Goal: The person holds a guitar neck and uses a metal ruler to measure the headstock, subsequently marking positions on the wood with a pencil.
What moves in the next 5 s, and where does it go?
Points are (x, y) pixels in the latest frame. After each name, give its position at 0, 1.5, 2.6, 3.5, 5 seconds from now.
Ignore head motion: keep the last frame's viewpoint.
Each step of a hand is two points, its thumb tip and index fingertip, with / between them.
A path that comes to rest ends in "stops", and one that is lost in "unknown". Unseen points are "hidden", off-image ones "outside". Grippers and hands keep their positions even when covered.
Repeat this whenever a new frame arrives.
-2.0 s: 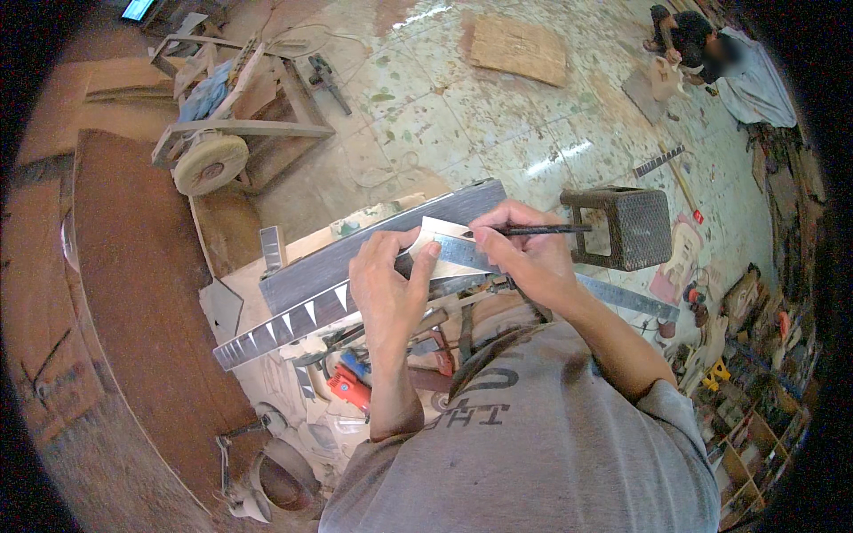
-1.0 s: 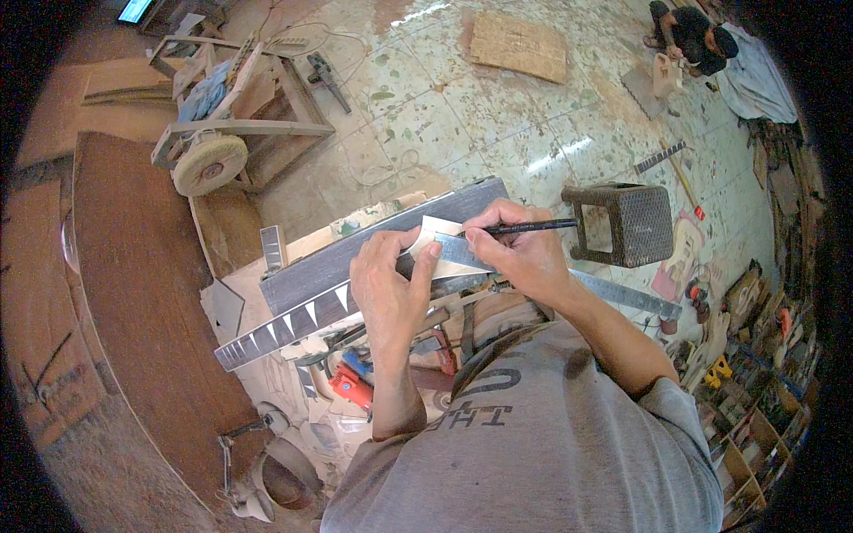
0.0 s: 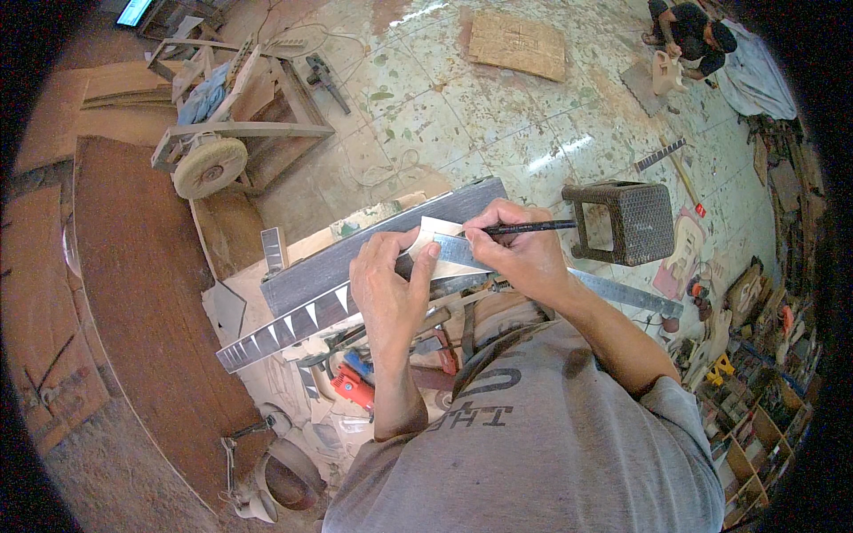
long metal ruler: (560, 276) (568, 280) (567, 280) (577, 283) (575, 281)
black pencil: (517, 228) (616, 298) (615, 299) (543, 247) (533, 245)
left hand: (434, 248)/(415, 237) (453, 253)/(412, 240) (453, 254)/(411, 241) (442, 252)/(409, 243) (445, 251)/(410, 244)
right hand: (468, 236)/(472, 234) (574, 280)/(583, 283) (574, 280)/(584, 283) (493, 243)/(494, 244) (487, 243)/(488, 243)

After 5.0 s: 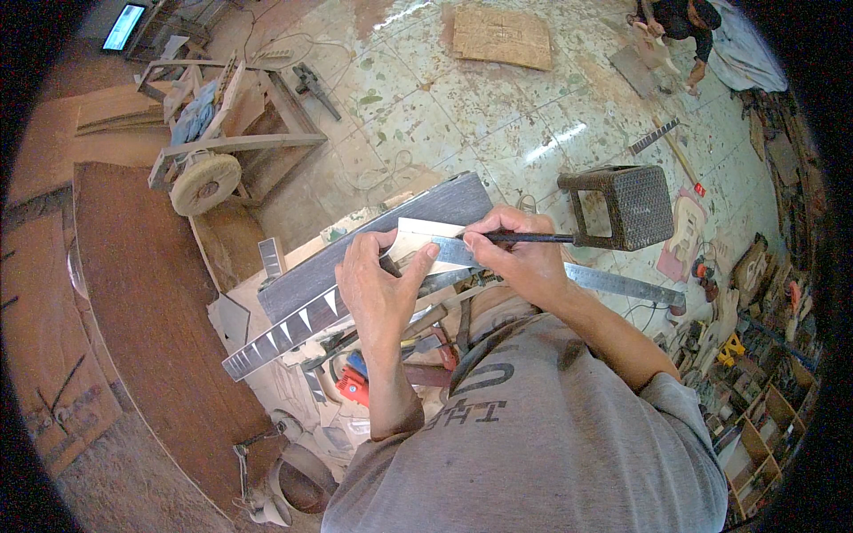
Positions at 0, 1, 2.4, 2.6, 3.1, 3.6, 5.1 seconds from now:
black pencil: (516, 237) (597, 289) (597, 288) (596, 287) (543, 244) (533, 244) (587, 270)
left hand: (428, 249)/(394, 245) (451, 255)/(393, 241) stops
right hand: (469, 239)/(470, 239) (559, 272)/(573, 272) (560, 271)/(574, 269) (563, 266)/(574, 264) (499, 241)/(500, 239) (489, 242)/(493, 240) (552, 250)/(559, 245)

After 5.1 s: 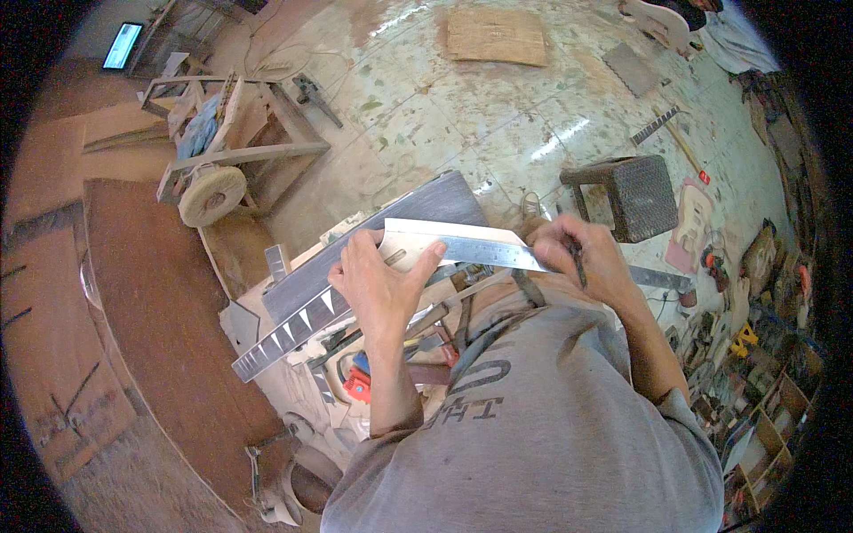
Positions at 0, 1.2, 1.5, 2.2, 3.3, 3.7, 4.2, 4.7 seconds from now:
black pencil: (578, 261) (586, 266) (587, 267) (599, 259) (534, 237) (534, 238) (534, 240) (571, 246)
right hand: (540, 243)/(549, 238) (551, 266)/(568, 260) (550, 267)/(566, 260) (554, 237)/(558, 226) (492, 238)/(497, 241) (493, 237)/(498, 239) (493, 239)/(498, 241) (546, 248)/(552, 242)

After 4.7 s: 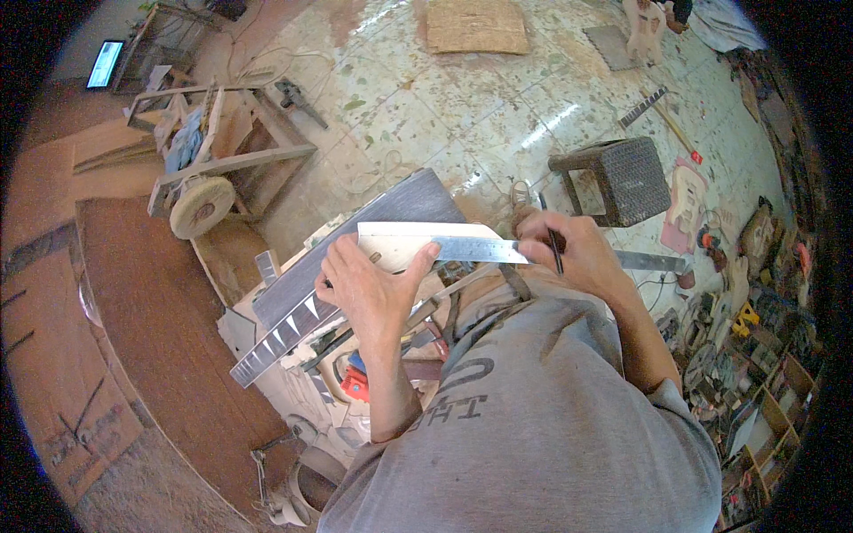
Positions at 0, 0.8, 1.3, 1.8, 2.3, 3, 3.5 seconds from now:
black pencil: (552, 237) (575, 248) (575, 245) (576, 244) (573, 239) (569, 242) (550, 235)
left hand: (435, 251)/(357, 241) (449, 252)/(349, 224) stops
right hand: (526, 241)/(532, 234) (543, 254)/(554, 251) (543, 253)/(554, 252) (545, 252)/(557, 250) (542, 250)/(551, 243) (538, 253)/(548, 248) (514, 230)/(509, 220)

